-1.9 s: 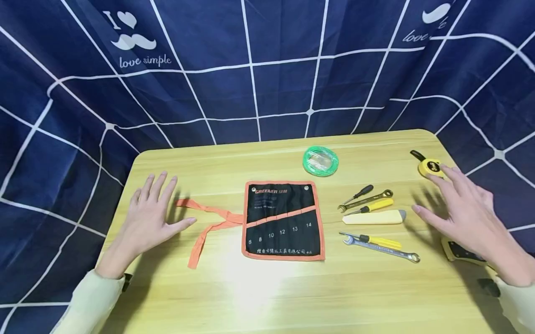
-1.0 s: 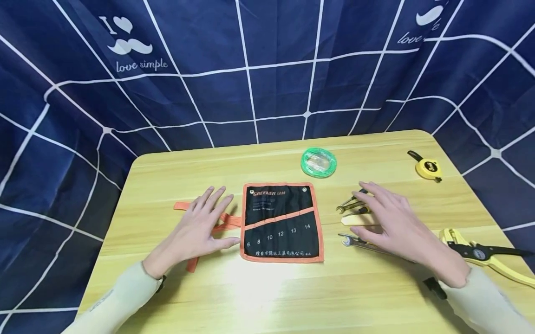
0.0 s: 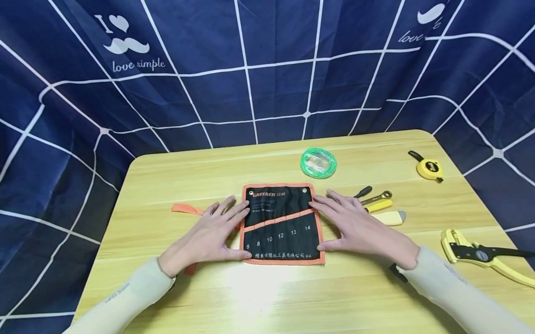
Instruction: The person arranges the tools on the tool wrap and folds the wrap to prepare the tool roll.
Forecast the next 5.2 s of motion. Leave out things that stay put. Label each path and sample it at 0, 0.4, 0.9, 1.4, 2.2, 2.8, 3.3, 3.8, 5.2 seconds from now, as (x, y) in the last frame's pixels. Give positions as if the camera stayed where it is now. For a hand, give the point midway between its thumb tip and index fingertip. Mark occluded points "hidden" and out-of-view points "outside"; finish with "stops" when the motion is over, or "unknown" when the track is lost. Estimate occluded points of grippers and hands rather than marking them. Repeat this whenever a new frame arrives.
left hand: (257, 232) (257, 235) (255, 232) (250, 226) (239, 224) (248, 220) (256, 224) (256, 231) (255, 229)
right hand: (322, 226) (321, 225) (321, 222) (324, 225) (325, 209) (322, 213) (320, 218) (317, 217) (390, 214)

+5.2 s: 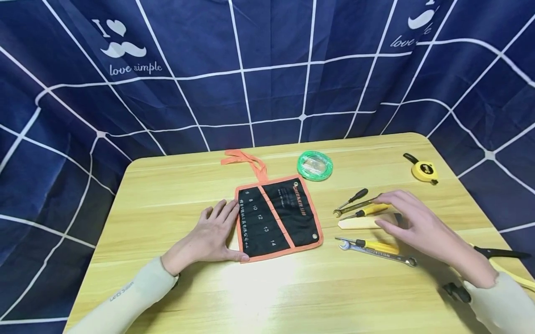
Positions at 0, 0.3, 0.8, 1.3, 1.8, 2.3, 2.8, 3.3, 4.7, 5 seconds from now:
cream utility knife with gray end: (364, 223) (364, 223) (364, 223) (373, 226) (370, 226) (364, 228) (341, 230) (327, 235) (306, 238) (304, 238)
right hand: (386, 215) (393, 222) (400, 225) (398, 226) (398, 231) (392, 231) (371, 233) (356, 234) (328, 237) (326, 237)

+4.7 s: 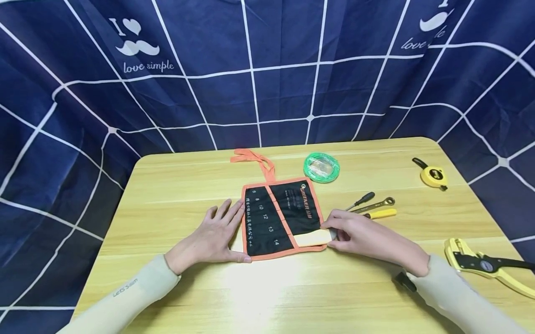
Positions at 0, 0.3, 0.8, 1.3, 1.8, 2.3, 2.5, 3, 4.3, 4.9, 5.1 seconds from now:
cream utility knife with gray end: (312, 238) (309, 238) (304, 239) stops
right hand: (333, 239) (331, 239) (319, 239) (315, 242) (312, 243) (327, 229) (339, 223) (365, 228) (408, 265) (411, 268) (412, 268)

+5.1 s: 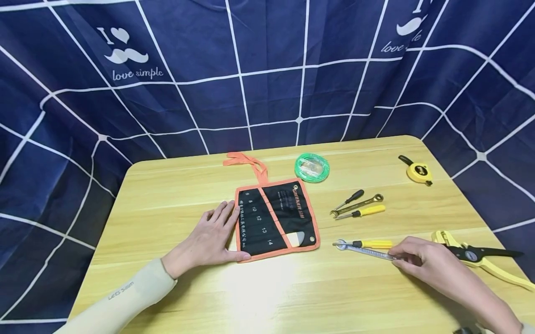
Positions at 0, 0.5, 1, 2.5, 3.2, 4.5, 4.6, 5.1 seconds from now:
silver combination wrench: (373, 253) (370, 254) (364, 249) (333, 226) (316, 219) (300, 227) stops
right hand: (401, 261) (397, 261) (391, 260) (365, 235) (346, 226) (329, 226) stops

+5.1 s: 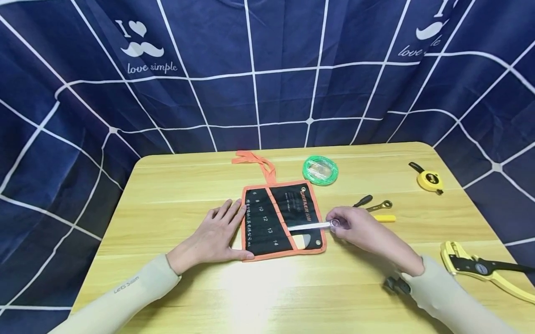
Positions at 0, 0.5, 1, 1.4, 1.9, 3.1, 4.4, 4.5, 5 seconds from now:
silver combination wrench: (308, 226) (305, 226) (302, 227) stops
gold combination wrench: (374, 208) (374, 208) (374, 208) (374, 208) (374, 208) (374, 208) (364, 211) stops
right hand: (337, 227) (335, 228) (325, 227) (315, 228) (313, 227) (350, 209) (387, 204) (387, 204) (391, 207)

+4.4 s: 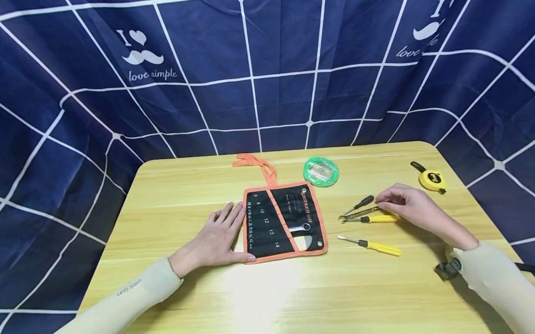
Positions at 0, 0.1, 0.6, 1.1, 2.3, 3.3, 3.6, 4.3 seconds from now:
gold combination wrench: (363, 212) (363, 212) (364, 212) (364, 212) (360, 212) (349, 205) (338, 204) (319, 212)
right hand: (388, 204) (388, 205) (392, 208) (394, 208) (395, 213) (387, 204) (378, 204) (355, 208)

